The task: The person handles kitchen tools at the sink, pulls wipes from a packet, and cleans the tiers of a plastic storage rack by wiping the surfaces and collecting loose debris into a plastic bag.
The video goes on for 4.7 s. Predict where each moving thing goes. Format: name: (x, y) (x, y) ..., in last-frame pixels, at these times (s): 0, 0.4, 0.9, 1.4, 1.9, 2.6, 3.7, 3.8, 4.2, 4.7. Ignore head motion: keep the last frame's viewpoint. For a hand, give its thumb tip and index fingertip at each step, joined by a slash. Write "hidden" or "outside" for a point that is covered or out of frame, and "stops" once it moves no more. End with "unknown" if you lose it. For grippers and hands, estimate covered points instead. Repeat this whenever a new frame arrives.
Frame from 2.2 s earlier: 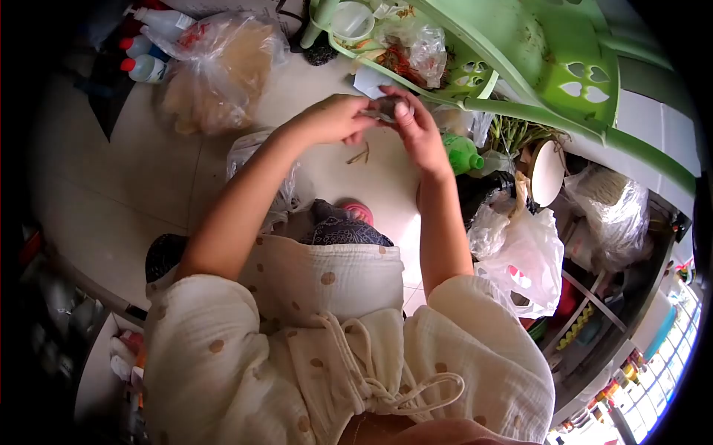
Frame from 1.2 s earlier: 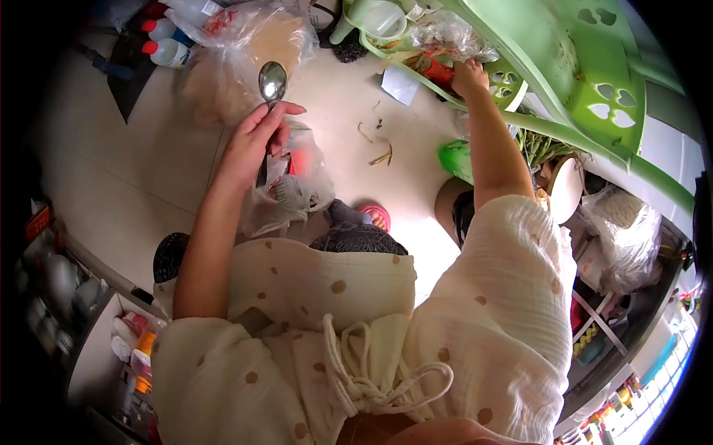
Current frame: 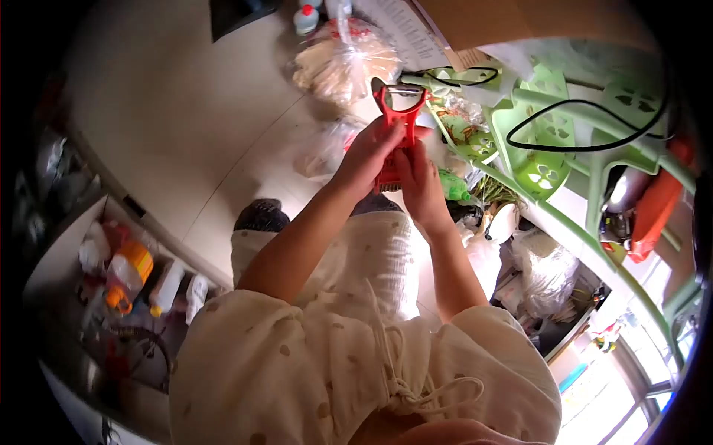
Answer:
metal spoon: (381, 98) (228, 167) (64, 361) (118, 426) hidden hidden hidden hidden hidden hidden
red peeler-grater: (398, 136) (118, 433) hidden hidden hidden (89, 409) hidden hidden hidden hidden
left hand: (396, 122)/(414, 118) (177, 297)/(207, 270) unknown
right hand: (401, 158)/(402, 147) (253, 372)/(231, 316) outside/(185, 440) outside/(224, 416) (292, 409)/(282, 372) (255, 378)/(271, 347) (345, 433)/(351, 414) (372, 415)/(375, 401) (477, 333)/(470, 324) (506, 330)/(502, 317)

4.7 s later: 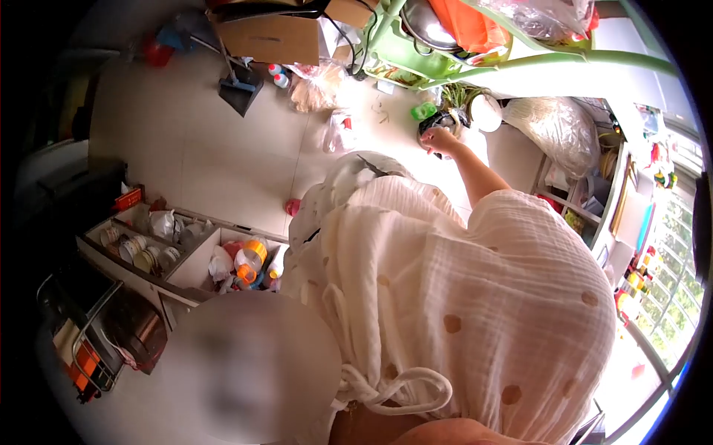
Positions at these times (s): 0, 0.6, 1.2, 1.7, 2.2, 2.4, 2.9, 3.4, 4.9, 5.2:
red peeler-grater: hidden (263, 344) (265, 339) (273, 326) stops
dark gray and yellow cloth: (238, 408) (238, 408) (238, 408) (238, 408) (238, 408) (238, 408) (238, 409) (222, 419) (316, 157) (371, 158)
left hand: (240, 283)/(230, 288) (255, 311)/(243, 319) (264, 340)/(263, 338) (298, 346)/(302, 342) (292, 356)/(293, 356) (283, 361)/(284, 360) (282, 381)/(282, 379) (280, 389)/(276, 387) (330, 196)/(325, 174) (281, 173)/(283, 162)
right hand: (423, 144)/(421, 141) (401, 134)/(399, 134) (285, 148)/(287, 144) (233, 190)/(237, 186) (199, 248)/(201, 245) (210, 320)/(212, 318) (245, 409)/(228, 416) (215, 441)/(213, 440) (317, 143)/(306, 135) (382, 144)/(378, 133)

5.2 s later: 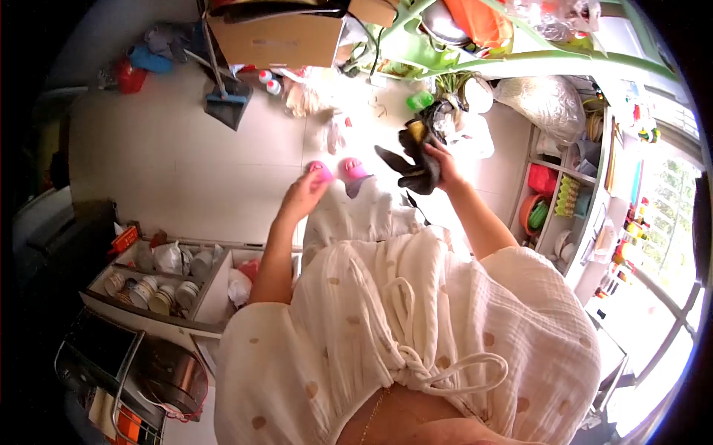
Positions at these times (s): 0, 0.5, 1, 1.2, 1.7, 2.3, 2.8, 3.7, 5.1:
dark gray and yellow cloth: (414, 158) (436, 160) (348, 218) (317, 290) (292, 378) (309, 433) stops
red and white packet: (479, 349) (479, 349) (479, 349) (479, 349) (479, 349) (479, 349) (479, 349) (474, 346) (504, 324)
left hand: (326, 184)/(324, 172) (303, 217)/(294, 210) (369, 240)/(337, 224) (333, 289)/(307, 280) (289, 403)/(281, 404) (329, 435)/(333, 436) (391, 369)/(392, 366) (483, 349)/(479, 352) (482, 344)/(484, 344)
right hand: (427, 144)/(418, 133) (451, 147)/(442, 138) (349, 193)/(327, 197) (320, 295)/(290, 281) (292, 386)/(266, 394) (310, 415)/(309, 416) (274, 331)/(273, 333) (448, 356)/(447, 357) (479, 355)/(482, 354)

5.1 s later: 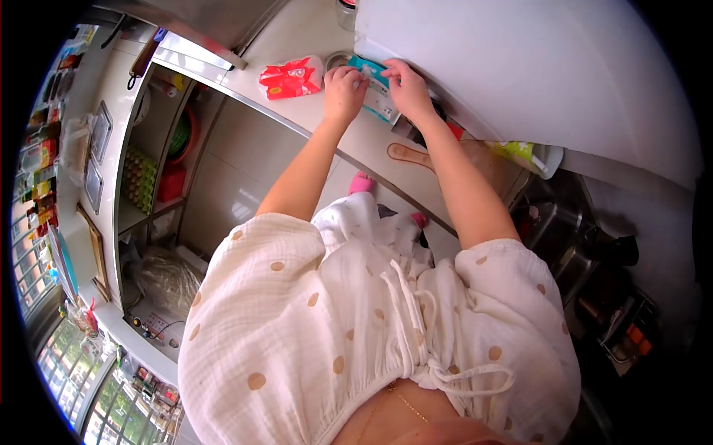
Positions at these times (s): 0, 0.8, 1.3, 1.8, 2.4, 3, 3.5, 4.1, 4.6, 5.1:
teal wet-wipe packet: (375, 89) (357, 81) (357, 99) (346, 107) (357, 96) (557, 383) hidden hidden hidden hidden
white wipe: hidden hidden hidden (423, 109) (494, 223) (486, 319) (446, 380) (397, 389) (395, 374) (373, 384)
left hand: (366, 83)/(361, 79) (347, 100)/(342, 88) (367, 102)/(372, 79) (341, 97)/(360, 90) (341, 95)/(331, 81) (519, 402)/(530, 397) outside outside outside (414, 438)/(412, 442)
right hand: (391, 79)/(380, 70) (375, 85)/(378, 87) (372, 104)/(374, 101) (453, 100)/(449, 96) (516, 230)/(514, 219) (496, 327)/(497, 321) (451, 386)/(453, 383) (394, 395)/(400, 391) (381, 382)/(383, 380) (371, 383)/(367, 386)

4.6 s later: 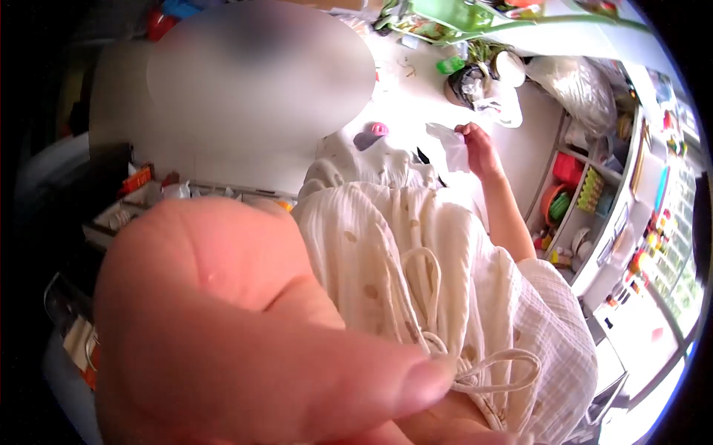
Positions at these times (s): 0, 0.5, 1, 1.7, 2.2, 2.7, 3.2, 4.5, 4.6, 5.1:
white wipe: (449, 147) (474, 110) (502, 63) (491, 79) (442, 76) (393, 82) (382, 67) (485, 146) (481, 141) (457, 114)
left hand: (441, 379)/(462, 405) (471, 85)/(481, 68) (502, 72)/(498, 67) (491, 82)/(482, 64) (433, 78)/(425, 70) (376, 76)/(365, 75) (368, 58)/(368, 57) (402, 186)/(400, 185) (405, 198)/(409, 198) (379, 143)/(377, 138)
right hand: (471, 128)/(467, 133) (482, 120)/(486, 111) (515, 92)/(517, 79) (515, 87)/(503, 74) (467, 87)/(457, 78) (422, 72)/(409, 65) (393, 59)/(396, 60) (466, 142)/(474, 142) (470, 150)/(475, 149) (446, 106)/(451, 108)

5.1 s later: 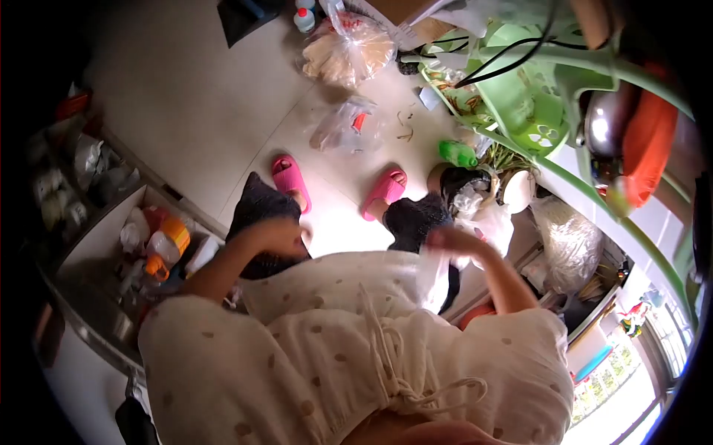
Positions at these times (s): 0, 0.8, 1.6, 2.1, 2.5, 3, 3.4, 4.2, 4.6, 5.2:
white wipe: (435, 267) (400, 132) (419, 121) (441, 85) (439, 87) (442, 89) (446, 103) (432, 130) (424, 128) (434, 127)
translucent plastic bag with wrappers: (346, 126) (358, 124) (376, 110) (367, 106) (362, 106) stops
small clear plastic cup: hidden (426, 69) (426, 69) (426, 69) (426, 69) (430, 70) (437, 83) (423, 112) (417, 108) (414, 107)
left hand: (301, 256)/(304, 241) (345, 120)/(348, 119) (338, 113)/(339, 111) (333, 123)/(334, 122) (332, 125)/(334, 124) stops
right hand: (426, 250)/(432, 250) (400, 134)/(403, 137) (418, 112)/(416, 114) (436, 68)/(442, 54) (432, 74)/(446, 60) (432, 77)/(447, 64) (441, 88)/(453, 77) (427, 118)/(432, 109) (414, 116)/(432, 104) (435, 110)/(433, 111)

